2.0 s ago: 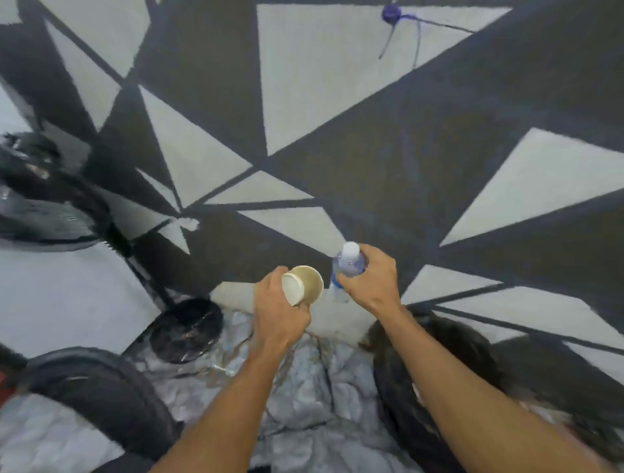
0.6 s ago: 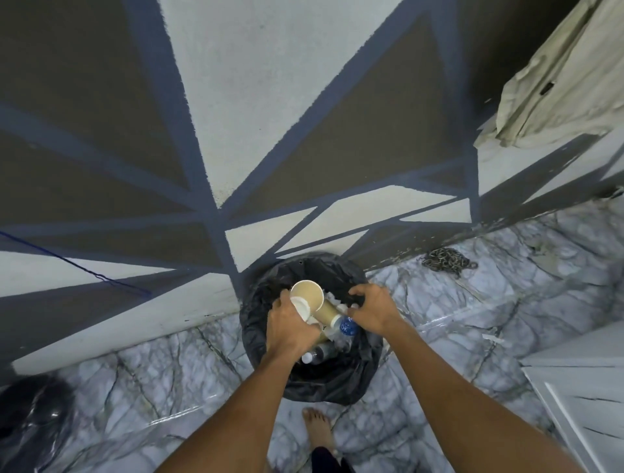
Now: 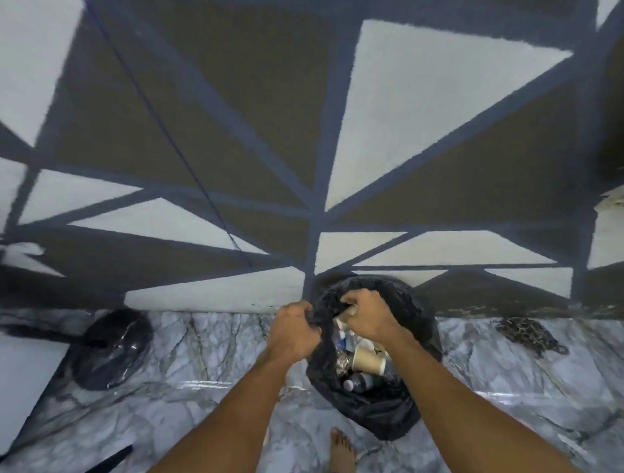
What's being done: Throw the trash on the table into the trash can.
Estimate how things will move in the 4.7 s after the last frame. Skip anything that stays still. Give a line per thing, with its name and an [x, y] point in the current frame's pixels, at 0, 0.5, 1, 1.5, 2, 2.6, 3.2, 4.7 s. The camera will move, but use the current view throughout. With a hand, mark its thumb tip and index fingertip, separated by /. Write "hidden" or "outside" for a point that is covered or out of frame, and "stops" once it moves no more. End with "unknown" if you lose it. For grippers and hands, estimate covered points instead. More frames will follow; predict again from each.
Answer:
tan paper cup: hidden hidden hidden hidden hidden hidden outside [370, 309]
left hand: [317, 328]/[314, 312] outside unknown
right hand: [346, 319]/[342, 304] outside unknown

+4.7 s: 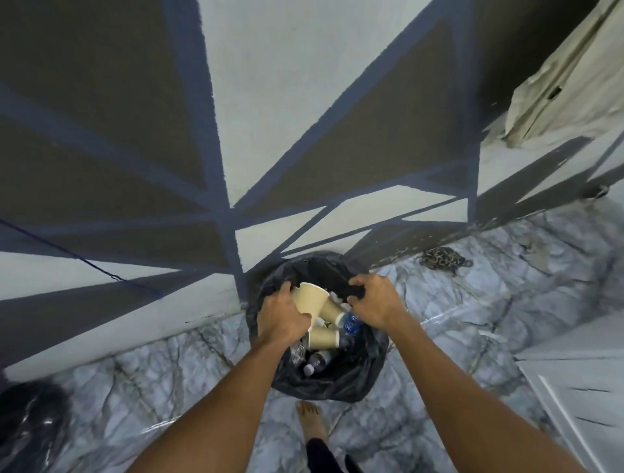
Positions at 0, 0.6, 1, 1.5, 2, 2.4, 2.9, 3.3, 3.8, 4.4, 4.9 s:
left hand: [308, 315]/[290, 285] [196, 348]/[175, 317] outside unknown
right hand: [350, 300]/[349, 284] [222, 325]/[215, 310] outside unknown

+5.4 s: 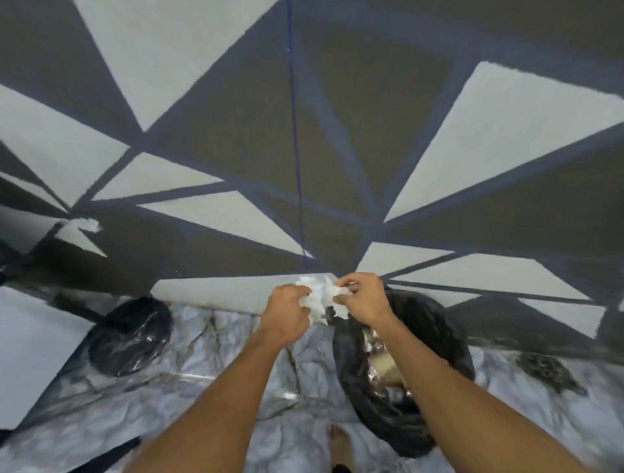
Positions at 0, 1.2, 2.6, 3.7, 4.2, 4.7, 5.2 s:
bunch of torn white tissues: [321, 296] [419, 312] hidden hidden hidden hidden hidden
left hand: [307, 311]/[308, 295] [402, 324]/[401, 310] outside unknown
right hand: [335, 304]/[337, 294] [432, 349]/[426, 348] outside unknown

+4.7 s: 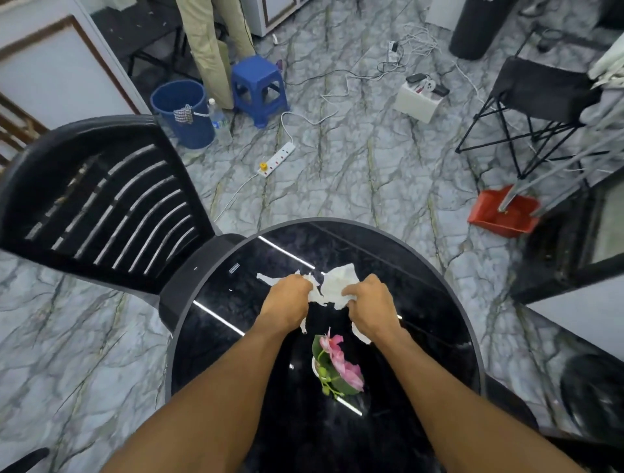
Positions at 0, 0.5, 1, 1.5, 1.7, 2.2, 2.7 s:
bunch of white tissue scraps: [327, 288] [491, 327] outside hidden hidden hidden hidden
left hand: [291, 299]/[300, 303] [487, 324]/[493, 299] outside unknown
right hand: [355, 297]/[342, 288] [533, 351]/[536, 339] unknown

